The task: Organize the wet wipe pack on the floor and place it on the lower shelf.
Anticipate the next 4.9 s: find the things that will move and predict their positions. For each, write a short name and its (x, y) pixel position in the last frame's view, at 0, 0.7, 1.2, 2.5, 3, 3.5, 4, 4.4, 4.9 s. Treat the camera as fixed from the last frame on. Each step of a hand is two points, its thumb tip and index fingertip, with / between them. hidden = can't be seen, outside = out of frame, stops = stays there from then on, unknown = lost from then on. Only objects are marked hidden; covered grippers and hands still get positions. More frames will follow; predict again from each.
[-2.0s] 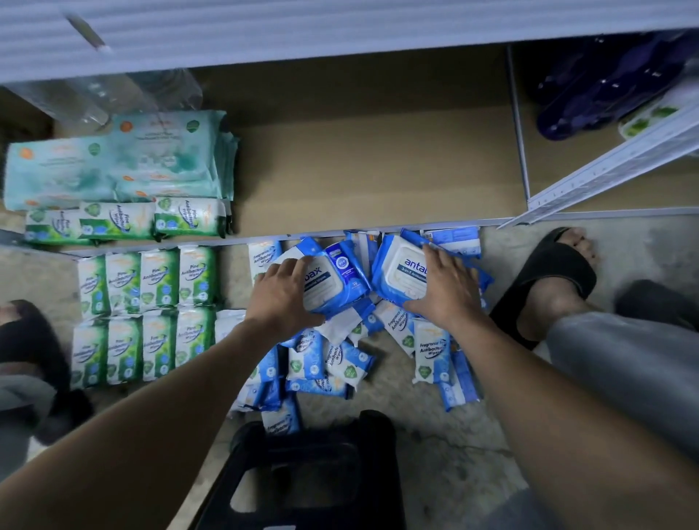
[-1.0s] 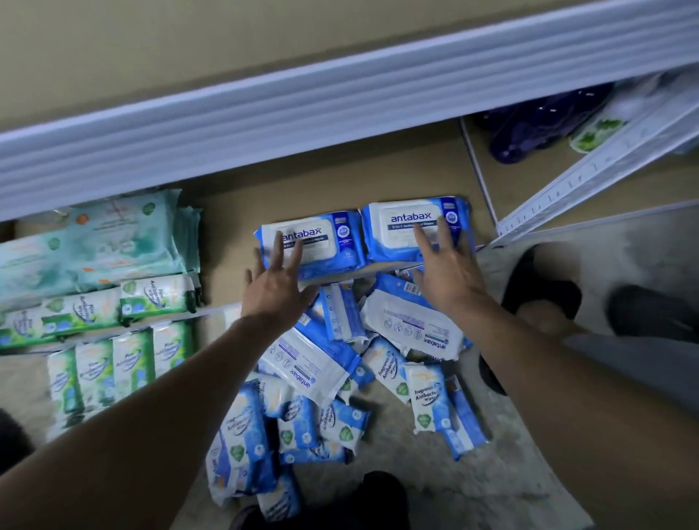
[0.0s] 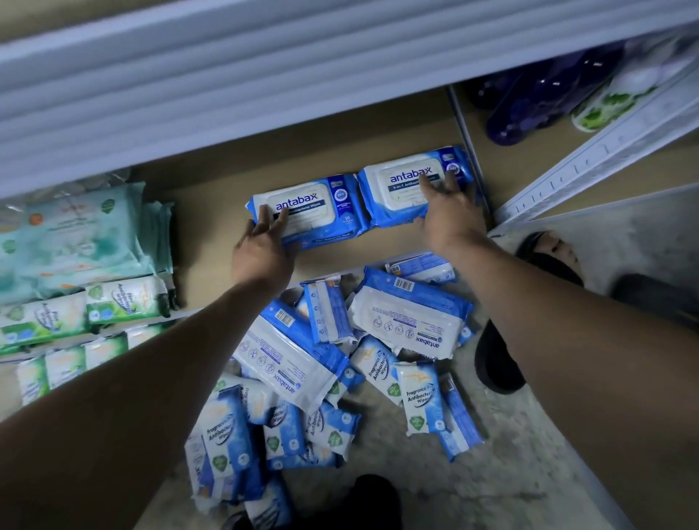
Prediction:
large blue Antabax wipe pack: (289, 355) (288, 357) (288, 354) (221, 425) (244, 389) (267, 367) (269, 372) (266, 316) (302, 226)
large blue Antabax wipe pack: (410, 314) (400, 305) (406, 306) (376, 341) (383, 333) (385, 331) (386, 334) (395, 282) (418, 216)
left hand: (297, 241)/(283, 205) (269, 357)/(242, 327) (277, 363)/(242, 338) (267, 465)/(250, 408) (238, 434)/(222, 387) (267, 400)/(264, 323) (271, 406)/(257, 338) (273, 351)/(239, 298) (303, 228)/(286, 245)
right hand: (425, 218)/(426, 173) (402, 331)/(421, 286) (402, 340)/(425, 280) (391, 393)/(376, 382) (383, 392)/(392, 359) (347, 365)/(395, 313) (359, 357)/(401, 313) (379, 328)/(417, 272) (429, 255)/(426, 181)

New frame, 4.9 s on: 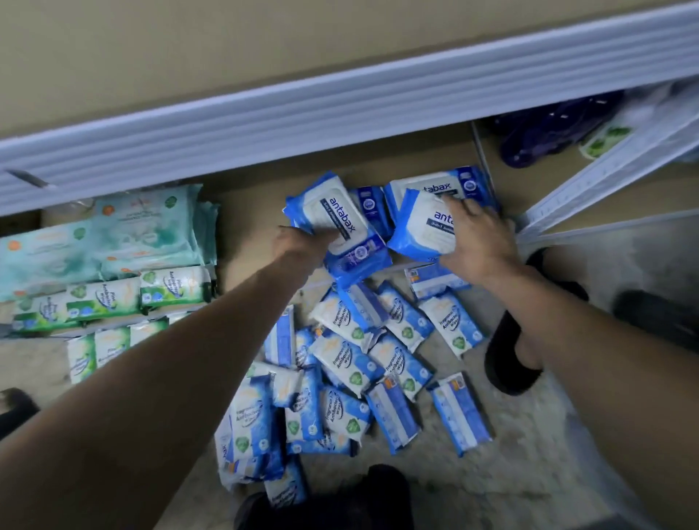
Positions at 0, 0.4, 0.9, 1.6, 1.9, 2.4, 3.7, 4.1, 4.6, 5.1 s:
large blue Antabax wipe pack: (336, 227) (345, 229) (342, 218) (350, 204) (351, 206) (339, 209) stops
large blue Antabax wipe pack: (437, 226) (438, 211) (447, 197) stops
large blue Antabax wipe pack: (232, 437) (232, 437) (232, 437) (232, 437) (232, 437) (232, 437) (232, 418) (233, 418) (221, 367) (299, 380)
left hand: (337, 230)/(321, 244) (338, 255)/(332, 195) (363, 230)/(309, 207) (355, 225)/(330, 185) (350, 230)/(332, 184) (310, 279)/(295, 239) (229, 444)/(230, 445) (235, 428)/(221, 437) (222, 390)/(206, 381) (302, 403)/(285, 371)
right hand: (447, 259)/(448, 194) (454, 235)/(434, 174) (475, 217)/(449, 189) (438, 212)/(443, 187) (437, 213)/(442, 187) (419, 271)/(421, 246) (240, 443)/(236, 418) (290, 411)/(282, 384) (331, 373)/(336, 329) (385, 379)/(393, 342)

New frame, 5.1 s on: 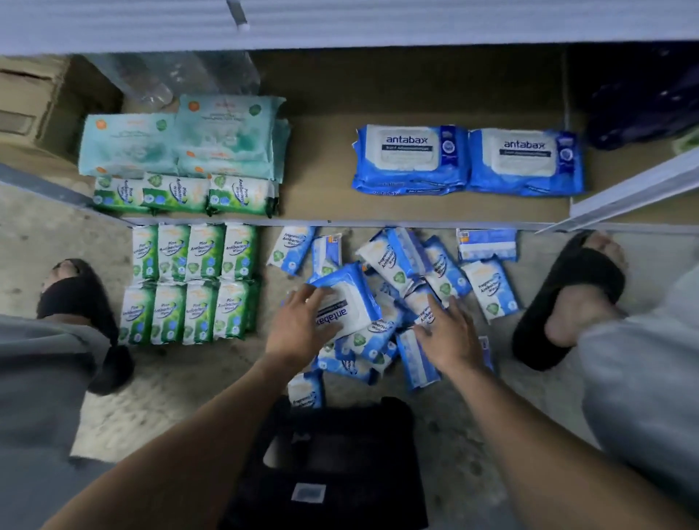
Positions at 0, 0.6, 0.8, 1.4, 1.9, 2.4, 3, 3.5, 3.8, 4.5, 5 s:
large blue Antabax wipe pack: (342, 304) (351, 294) (353, 299) (372, 292) (371, 293) (392, 256) (423, 150) (416, 139) (411, 141) stops
small blue and white wipe pack: (408, 251) (408, 251) (408, 251) (408, 251) (408, 251) (408, 251) (408, 251) (408, 251) (408, 251) (441, 240) (431, 231)
small blue and white wipe pack: (490, 288) (490, 288) (490, 288) (490, 288) (490, 288) (490, 288) (490, 288) (490, 288) (484, 279) (479, 289) (488, 267)
left hand: (341, 324)/(329, 294) (361, 318)/(333, 259) (364, 278)/(309, 281) (369, 309)/(368, 251) (357, 318)/(370, 258) (377, 288)/(375, 231) (411, 175)/(420, 117) (418, 181)/(410, 125) (415, 236)/(420, 218) (423, 242)/(425, 230) (419, 236)/(413, 230)
right hand: (418, 323)/(432, 292) (420, 320)/(435, 292) (420, 320)/(435, 293) (419, 321)/(432, 293) (427, 319)/(441, 293) (466, 301)/(483, 276) (467, 295)/(484, 271) (471, 295)/(483, 273) (485, 290)/(500, 277) (474, 286)/(486, 291) (486, 265)/(490, 276)

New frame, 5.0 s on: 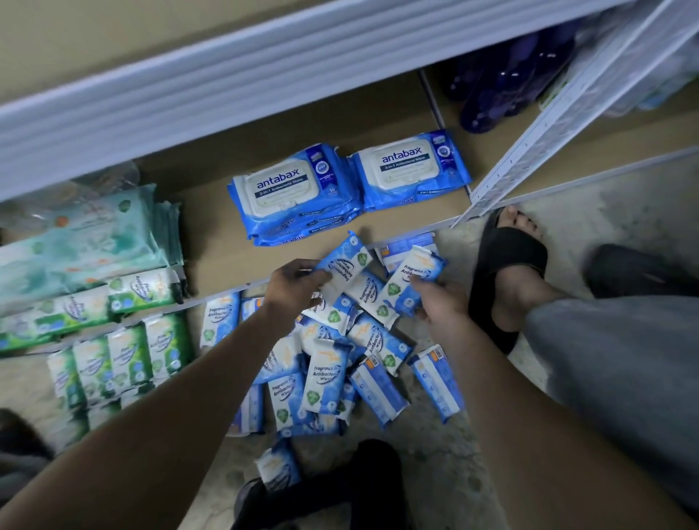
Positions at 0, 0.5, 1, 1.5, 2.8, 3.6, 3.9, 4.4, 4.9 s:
small blue and white wipe pack: (342, 266) (328, 276) (348, 239) (359, 256) (352, 241) (377, 224) (383, 223) stops
small blue and white wipe pack: (412, 280) (406, 282) (404, 252) (404, 255) (423, 212) (438, 201) stops
left hand: (329, 275)/(324, 270) (319, 286)/(310, 272) (342, 233)/(346, 209) (355, 244)/(340, 263) (336, 236)/(316, 241) (365, 247)/(349, 228) (366, 255)/(356, 225) (302, 366)/(297, 349) (326, 382)/(310, 362)
right hand: (409, 277)/(417, 287) (403, 282)/(409, 287) (400, 261)/(408, 263) (400, 262)/(407, 267) (419, 216)/(423, 223) (419, 210)/(436, 193) (422, 228)/(430, 213) (402, 346)/(409, 332) (436, 395)/(448, 374)

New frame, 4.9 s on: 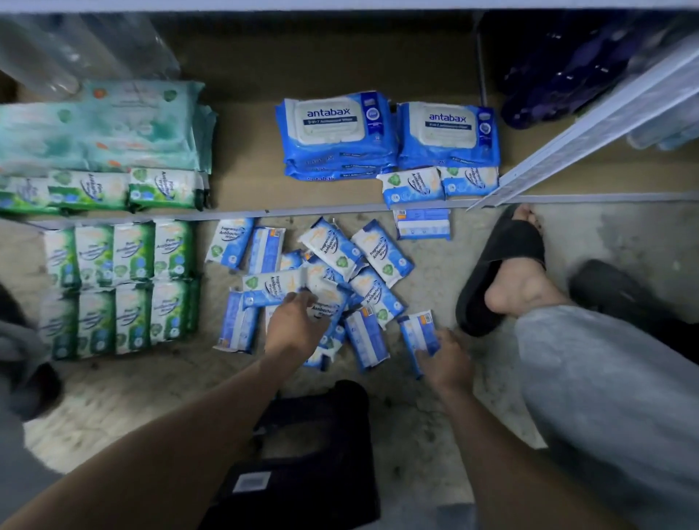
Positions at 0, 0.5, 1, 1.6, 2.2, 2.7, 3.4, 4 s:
small blue and white wipe pack: (324, 308) (326, 310) (331, 301) (220, 311) (194, 323) (292, 260) (335, 194) (353, 195)
small blue and white wipe pack: (421, 339) (415, 331) (397, 309) (344, 257) (351, 292) (383, 255) (419, 187) (427, 184)
left hand: (325, 315)/(313, 296) (333, 312)/(312, 295) (338, 311)/(320, 306) (221, 324)/(225, 323) (189, 338)/(182, 336) (277, 261)/(266, 260) (325, 203)/(314, 200) (339, 204)/(326, 202)
right hand: (417, 353)/(432, 338) (415, 352)/(434, 335) (397, 309)/(397, 307) (331, 267)/(331, 269) (337, 310)/(342, 309) (380, 258)/(380, 260) (420, 196)/(443, 197) (397, 189)/(435, 167)

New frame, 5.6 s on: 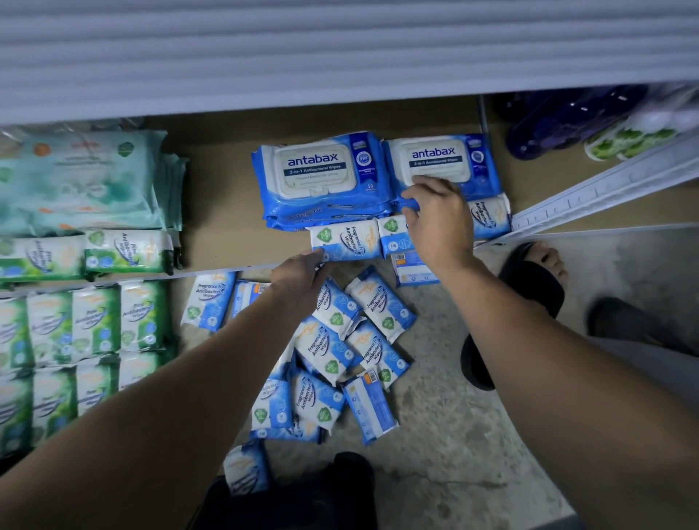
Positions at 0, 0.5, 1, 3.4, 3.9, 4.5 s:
small blue and white wipe pack: (276, 357) (276, 357) (268, 331) (333, 245) (342, 240) (334, 247)
small blue and white wipe pack: (380, 302) (380, 302) (375, 299) (410, 229) (412, 229) (405, 238)
right hand: (410, 212)/(410, 195) (387, 311)/(395, 298) (379, 322)/(397, 296) (395, 239)/(400, 253) (398, 244)/(400, 251) (356, 332)/(366, 334)

